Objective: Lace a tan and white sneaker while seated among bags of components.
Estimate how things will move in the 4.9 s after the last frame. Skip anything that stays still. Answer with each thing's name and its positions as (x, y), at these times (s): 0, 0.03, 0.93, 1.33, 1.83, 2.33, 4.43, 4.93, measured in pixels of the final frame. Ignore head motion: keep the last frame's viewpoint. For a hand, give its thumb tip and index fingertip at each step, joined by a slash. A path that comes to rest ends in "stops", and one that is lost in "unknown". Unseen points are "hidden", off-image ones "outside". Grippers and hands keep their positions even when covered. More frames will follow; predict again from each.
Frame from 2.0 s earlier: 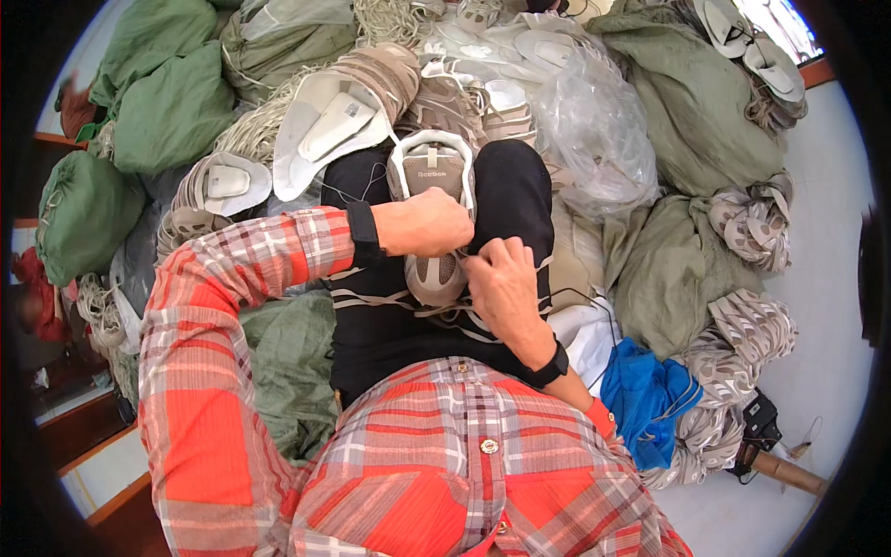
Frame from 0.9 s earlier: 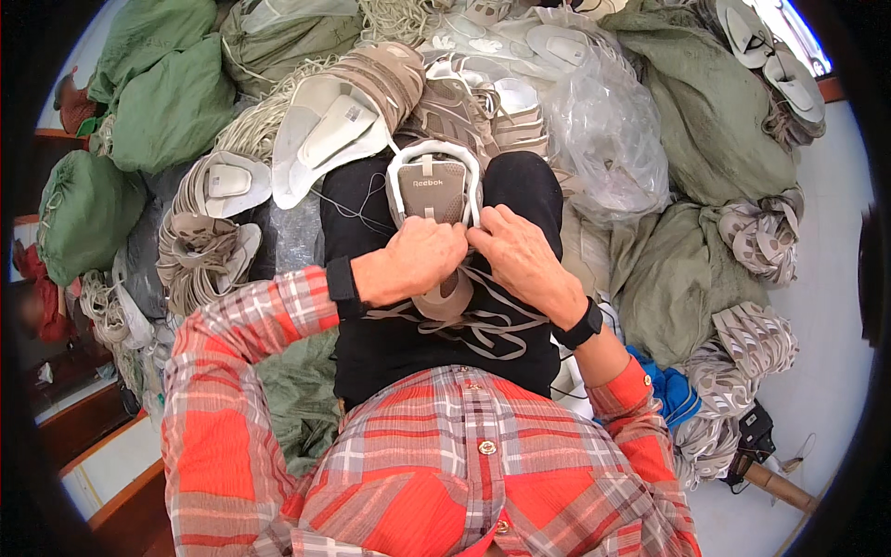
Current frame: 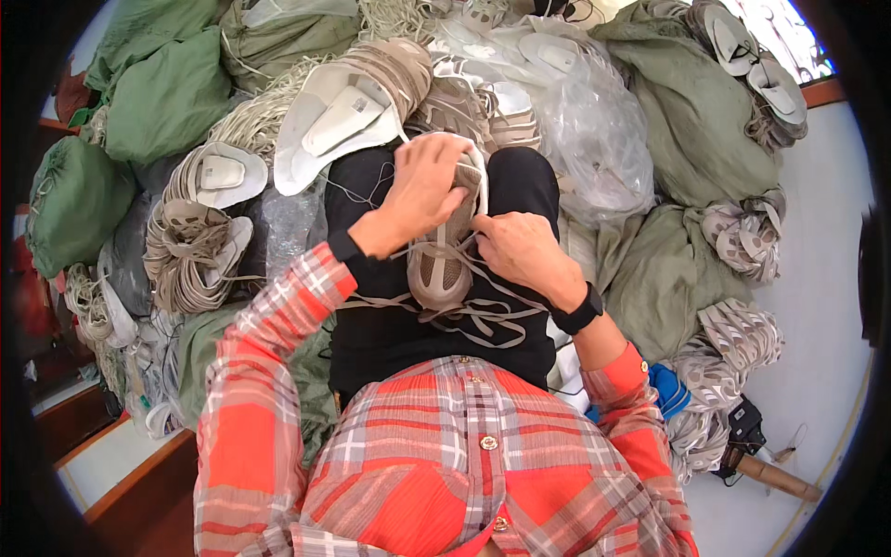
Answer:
tan and white sneaker: (444, 231) (445, 230) (438, 197) (444, 219) (440, 221) (440, 221) (438, 210) (433, 227)
flat tan shoelace: (457, 248) (458, 246) (463, 242) (447, 246) (442, 249) (439, 243) (407, 242) (411, 251)
left hand: (469, 200)/(479, 181) (466, 204)/(476, 186) (441, 240)/(444, 231) (421, 182)/(415, 186) (393, 228)/(401, 235) (271, 193)/(278, 185) unknown
right hand: (491, 237)/(491, 234) (490, 236)/(489, 232) (483, 245)/(484, 239) (486, 244)/(486, 235) (490, 287)/(497, 282) (512, 276)/(520, 272) (445, 253)/(440, 235) (380, 167)/(395, 177)

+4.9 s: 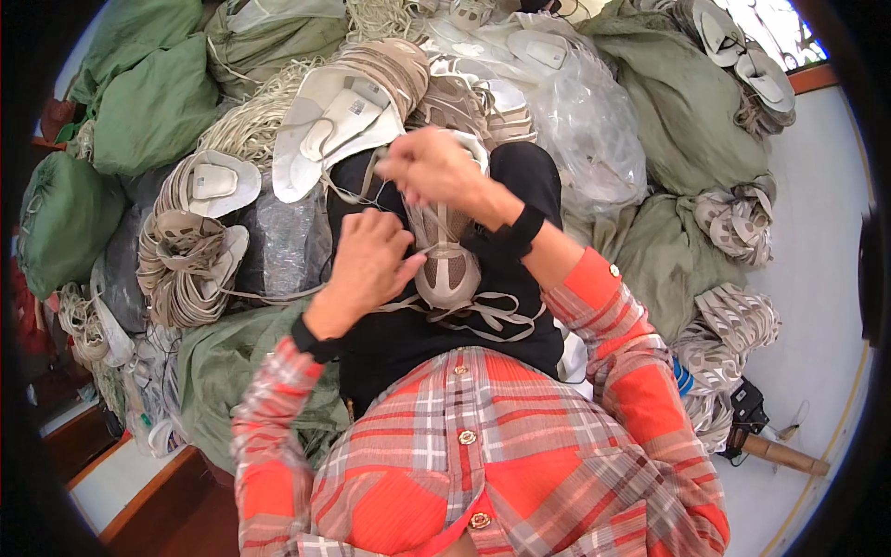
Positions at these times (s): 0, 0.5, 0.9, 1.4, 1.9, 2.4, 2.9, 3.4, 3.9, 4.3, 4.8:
tan and white sneaker: (444, 226) (447, 212) (447, 212) (447, 212) (447, 212) (443, 213) (448, 211) (450, 203) (447, 200) (449, 220) (451, 218)
flat tan shoelace: (422, 251) (334, 278) (358, 272) (390, 257) (434, 314) (427, 252) (432, 245) (436, 258) (436, 253) (451, 249) (452, 242)
left hand: (412, 256)/(402, 239) (312, 298)/(317, 294) (270, 302)/(269, 296) (217, 326)/(219, 325) (166, 332)/(169, 332) (397, 248)/(397, 249) (419, 247)/(413, 254) (426, 260)/(420, 262) (424, 251)/(419, 257) (433, 260)/(423, 265) (391, 277)/(393, 279)
right hand: (389, 167)/(404, 177) (354, 300)/(347, 267) (409, 262)/(389, 248) (513, 218)/(527, 228) (524, 325)/(515, 314) (452, 243)/(442, 238) (444, 252)/(434, 241) (447, 237)/(444, 247) (452, 220)/(453, 207) (494, 158)/(479, 153) (806, 241)/(804, 241)

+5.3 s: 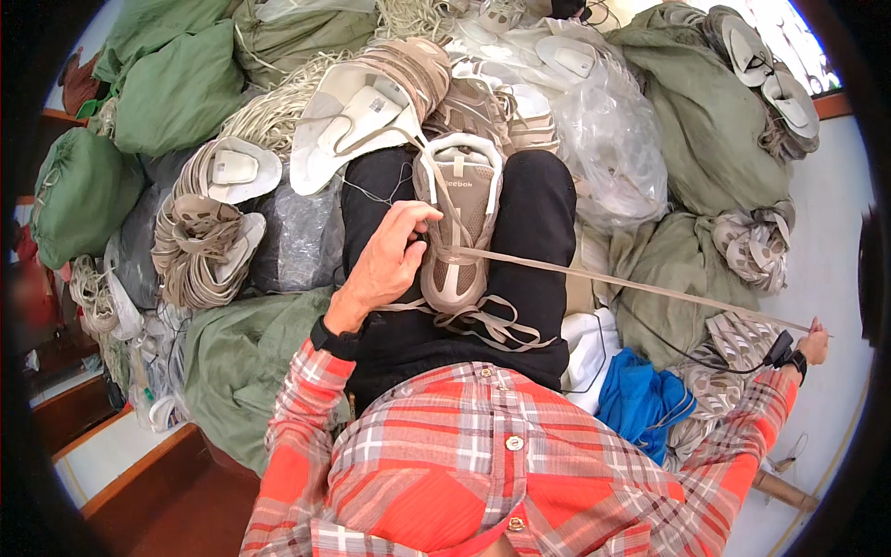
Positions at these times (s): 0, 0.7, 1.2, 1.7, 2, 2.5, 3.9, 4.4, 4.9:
tan and white sneaker: (457, 223) (455, 223) (454, 215) (453, 205) (462, 229) (456, 223) stops
flat tan shoelace: (461, 252) (451, 252) (473, 248) (475, 244) (461, 250) (456, 243) (460, 243) (442, 237) (410, 276)
left hand: (420, 247)/(436, 214) (356, 249)/(358, 245) (466, 244)/(470, 234) (468, 236)/(466, 227) (438, 186)/(438, 178) (404, 210)/(408, 220) (179, 199)/(180, 196) unknown
right hand: (829, 334)/(825, 324) (498, 237)/(498, 237) (487, 252)/(489, 248) (487, 254)/(491, 248) (493, 267)/(492, 254) (501, 234)/(514, 235) (538, 286)/(551, 282) (486, 242)/(478, 223) (407, 296)/(409, 289)

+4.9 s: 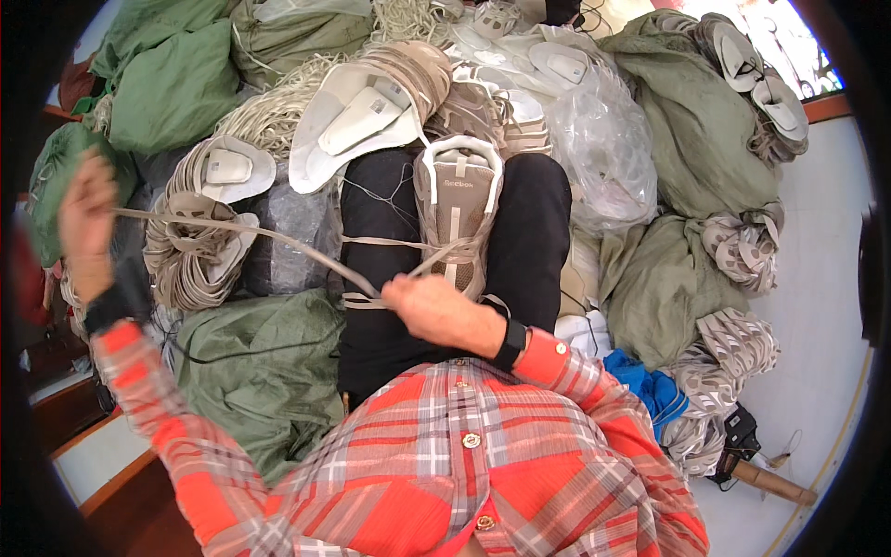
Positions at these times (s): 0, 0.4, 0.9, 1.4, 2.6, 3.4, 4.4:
flat tan shoelace: (411, 276) (437, 247) (433, 246) (436, 244) (456, 237) stops
left hand: (110, 157)/(123, 130) (417, 234)/(417, 224) (413, 233)/(413, 222) (422, 231)/(418, 227) (372, 237)/(383, 216) (431, 247)/(427, 227) (424, 251)/(424, 240)
right hand: (407, 296)/(409, 288) (460, 248)/(456, 229) (451, 245)/(442, 227) (443, 248)/(434, 224) (785, 243)/(786, 234) (805, 270)/(802, 263) (822, 297)/(821, 281)

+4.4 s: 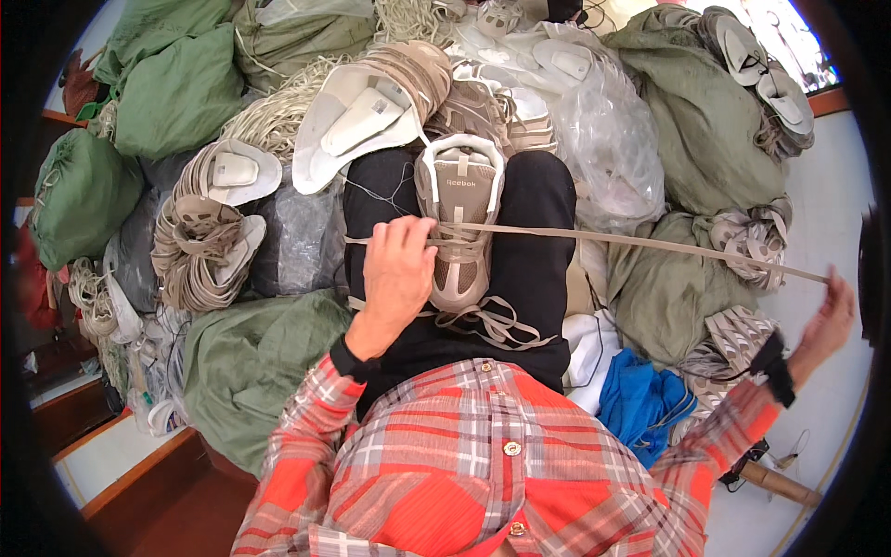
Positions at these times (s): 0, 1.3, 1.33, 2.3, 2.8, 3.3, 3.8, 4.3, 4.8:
flat tan shoelace: (462, 231) (483, 232) (482, 233) (465, 230) (315, 172) (480, 227) (467, 235) (466, 235) (443, 241)
left hand: (431, 248)/(431, 237) (479, 217)/(484, 211) (479, 218)/(482, 212) (148, 206)/(148, 201) unknown
right hand: (833, 304)/(833, 287) (503, 244)/(500, 221) (505, 244)/(502, 223) (525, 296)/(529, 279) (337, 200)/(330, 215) unknown

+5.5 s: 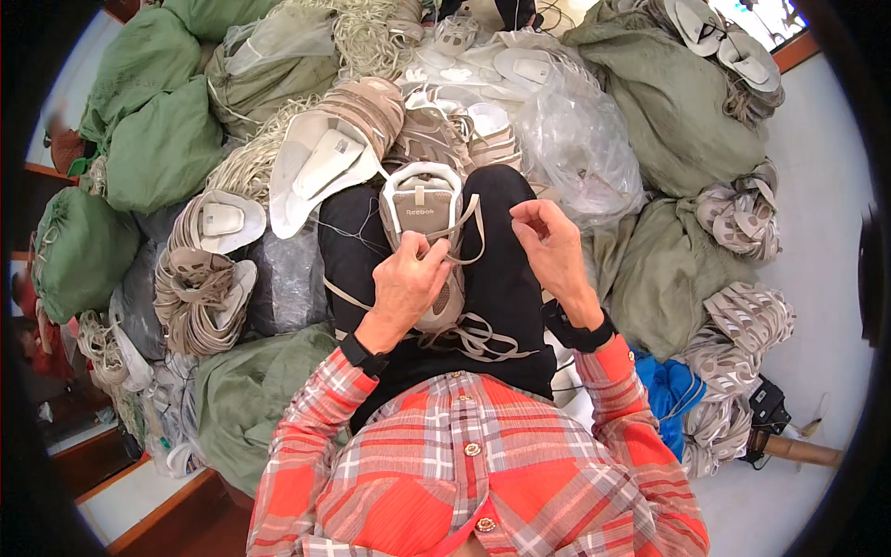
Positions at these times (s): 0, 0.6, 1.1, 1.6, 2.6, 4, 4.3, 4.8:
flat tan shoelace: (455, 259) (428, 256) (425, 253) (419, 248) (414, 256) (402, 248) (423, 242) (454, 250)
left hand: (443, 263)/(446, 244) (402, 233)/(414, 246) (341, 250)/(338, 246) (222, 270)/(221, 269) (379, 244)/(381, 241) (270, 277)/(283, 263) (384, 246)/(385, 222) (445, 241)/(447, 233)
right hand: (519, 225)/(518, 213) (440, 250)/(426, 237) (455, 262)/(459, 269) (447, 226)/(457, 226) (389, 346)/(382, 338) (464, 181)/(460, 185) (725, 183)/(722, 179) (483, 230)/(479, 224)

